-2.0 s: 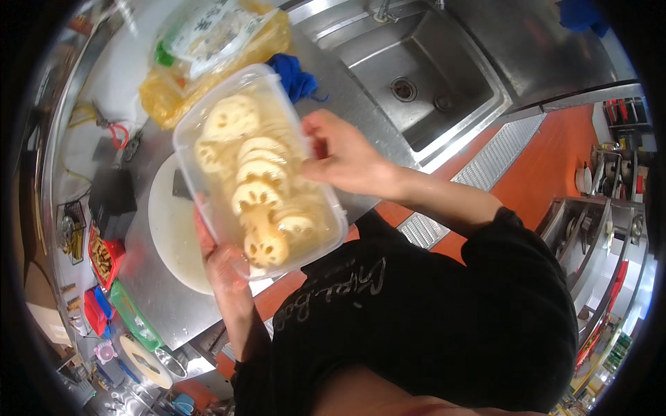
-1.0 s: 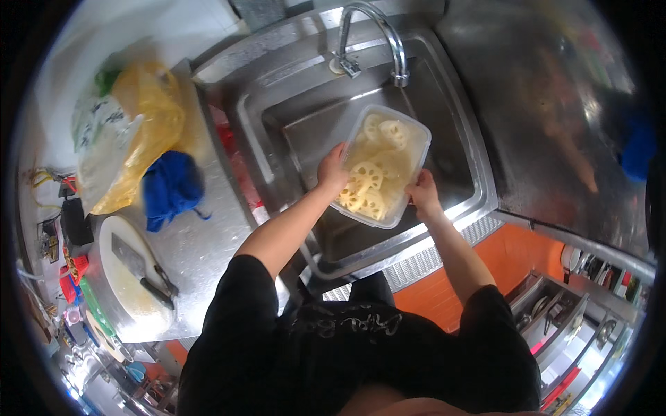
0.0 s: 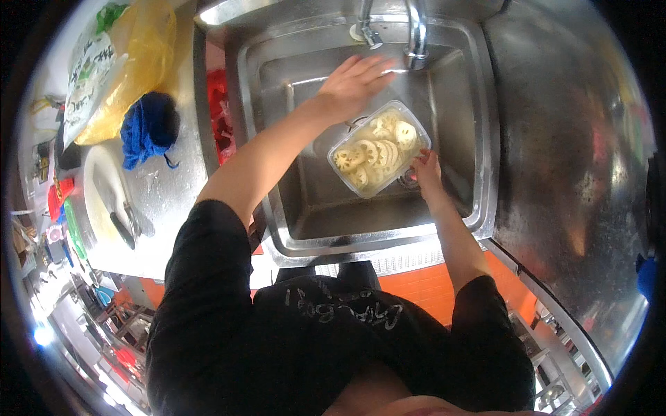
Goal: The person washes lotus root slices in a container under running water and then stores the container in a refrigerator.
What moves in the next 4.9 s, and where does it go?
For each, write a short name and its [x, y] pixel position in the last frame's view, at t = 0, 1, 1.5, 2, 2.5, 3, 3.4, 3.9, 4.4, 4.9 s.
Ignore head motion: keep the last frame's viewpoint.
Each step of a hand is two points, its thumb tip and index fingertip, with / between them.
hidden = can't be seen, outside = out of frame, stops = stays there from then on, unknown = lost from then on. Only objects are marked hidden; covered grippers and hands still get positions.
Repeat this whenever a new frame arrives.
left hand: [367, 89]/[387, 71] [362, 166]/[366, 149] [360, 155]/[362, 143] [352, 163]/[347, 155] [347, 155]/[347, 154] [367, 185]/[371, 160] [368, 183]/[373, 166] [364, 175]/[371, 152] [363, 186]/[364, 163] [375, 180]/[361, 154]
right hand: [413, 159]/[420, 150] [381, 156]/[382, 129] [392, 151]/[394, 127] [371, 151]/[368, 139] [393, 140]/[398, 128] [384, 165]/[382, 141] [387, 167]/[379, 143] [418, 143]/[425, 131] [389, 166]/[387, 150] [417, 141]/[420, 130]

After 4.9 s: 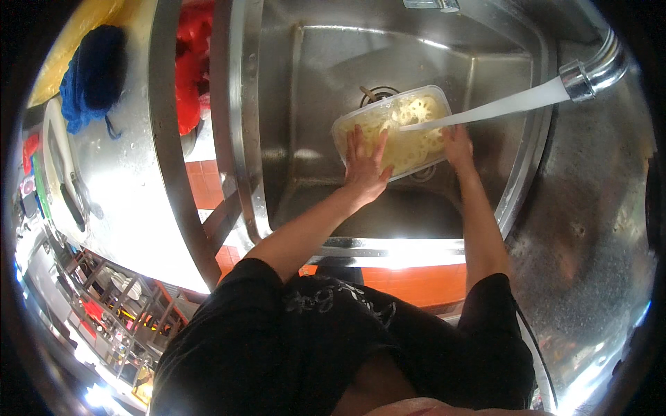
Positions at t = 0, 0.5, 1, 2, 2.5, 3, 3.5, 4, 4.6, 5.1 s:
clear rectangular plastic container: [392, 133] [388, 155] [384, 163] [366, 161] [369, 152] [383, 126] stops
pile of lotus root slices: [398, 132] [396, 154] [393, 164] [354, 156] [362, 147] [382, 125] stops
left hand: [388, 164]/[380, 129] [405, 162]/[370, 126] [394, 165]/[354, 128] [360, 157]/[328, 123] [363, 146]/[329, 118] [362, 144]/[347, 113] [356, 139]/[364, 113] [358, 141]/[369, 125] [354, 144]/[357, 131] [354, 147]/[366, 132]
right hand: [446, 130]/[452, 119] [437, 172]/[440, 168] [423, 193]/[428, 183] [359, 196]/[384, 197] [375, 179]/[395, 181] [415, 142]/[423, 121] [400, 129]/[401, 115] [407, 141]/[411, 116] [418, 125]/[421, 120] [411, 141]/[415, 133]

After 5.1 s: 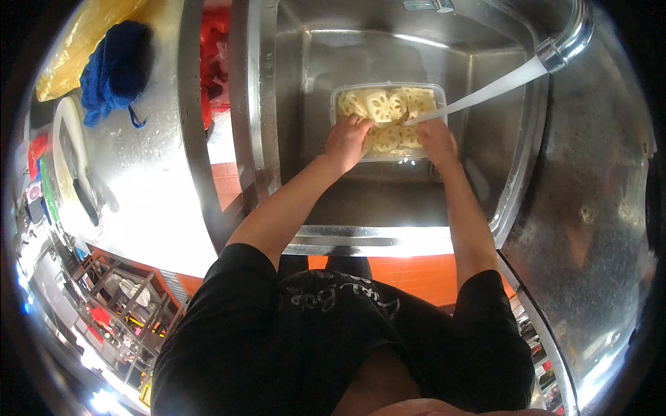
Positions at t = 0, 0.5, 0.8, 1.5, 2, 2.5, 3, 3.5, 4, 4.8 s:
left hand: [361, 142]/[372, 128] [359, 148]/[358, 138] [356, 129]/[354, 113] [389, 135]/[387, 122] [371, 141]/[377, 111] [374, 137]/[378, 109] [438, 91]/[441, 89] [399, 160]/[415, 123] [242, 222]/[205, 183] [226, 246]/[197, 211]
right hand: [415, 136]/[418, 128] [421, 142]/[430, 131] [417, 130]/[419, 121] [405, 115]/[400, 122] [405, 141]/[401, 113] [410, 131]/[409, 108] [439, 90]/[438, 84] [501, 223]/[508, 217] [498, 183]/[503, 170] [385, 124]/[381, 105]

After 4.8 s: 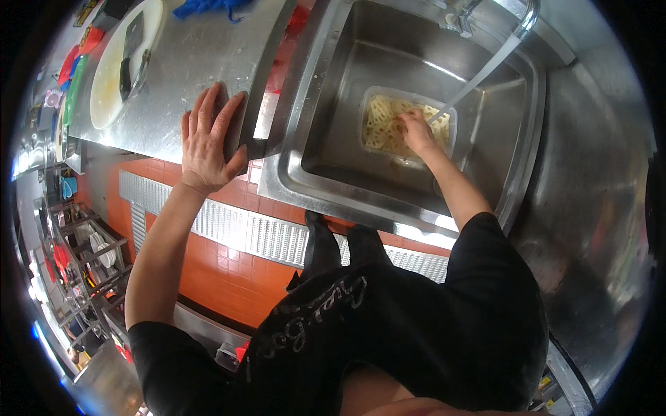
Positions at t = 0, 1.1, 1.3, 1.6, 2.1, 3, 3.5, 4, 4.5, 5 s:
right hand: [401, 129]/[402, 113] [414, 128]/[410, 115] [395, 118]/[397, 103] [398, 113]/[401, 95] [389, 121]/[392, 100] [425, 134]/[430, 116] [397, 118]/[405, 102] [389, 137]/[389, 114] [403, 139]/[400, 111] [407, 145]/[411, 115]

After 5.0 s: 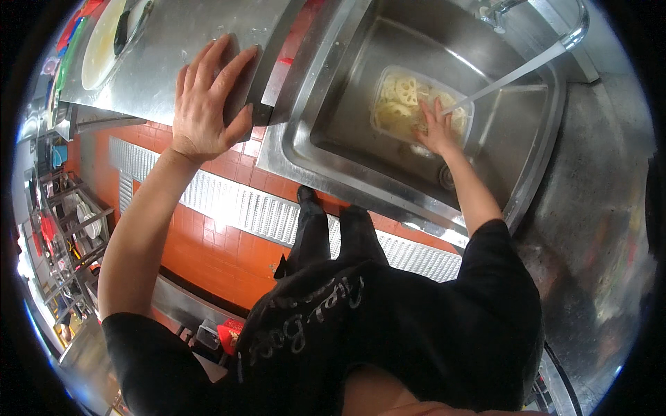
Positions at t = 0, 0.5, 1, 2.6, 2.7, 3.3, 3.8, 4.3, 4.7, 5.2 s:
right hand: [417, 131]/[425, 101] [406, 123]/[405, 100] [397, 111]/[398, 84] [432, 112]/[447, 103] [434, 113]/[448, 103] [435, 132]/[457, 109] [439, 127]/[460, 102] [448, 119]/[453, 98] [436, 128]/[428, 118] [426, 116]/[423, 100]

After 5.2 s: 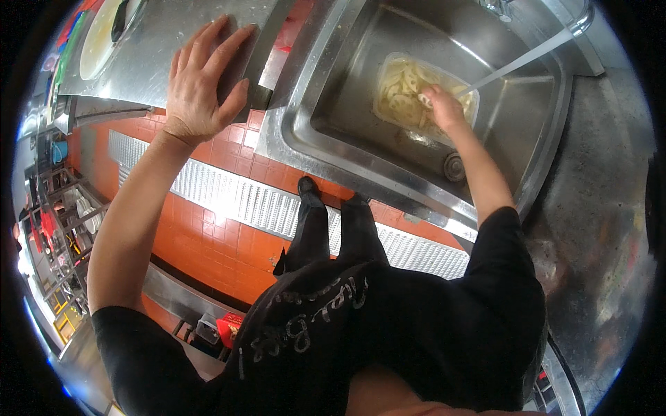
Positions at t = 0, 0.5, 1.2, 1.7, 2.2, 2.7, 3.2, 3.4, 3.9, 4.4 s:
right hand: [432, 106]/[429, 90] [436, 107]/[431, 97] [423, 112]/[417, 93] [438, 110]/[438, 94] [449, 98]/[450, 85] [451, 101]/[458, 101] [422, 112]/[429, 87] [430, 114]/[456, 95] [403, 111]/[402, 85] [430, 122]/[440, 101]

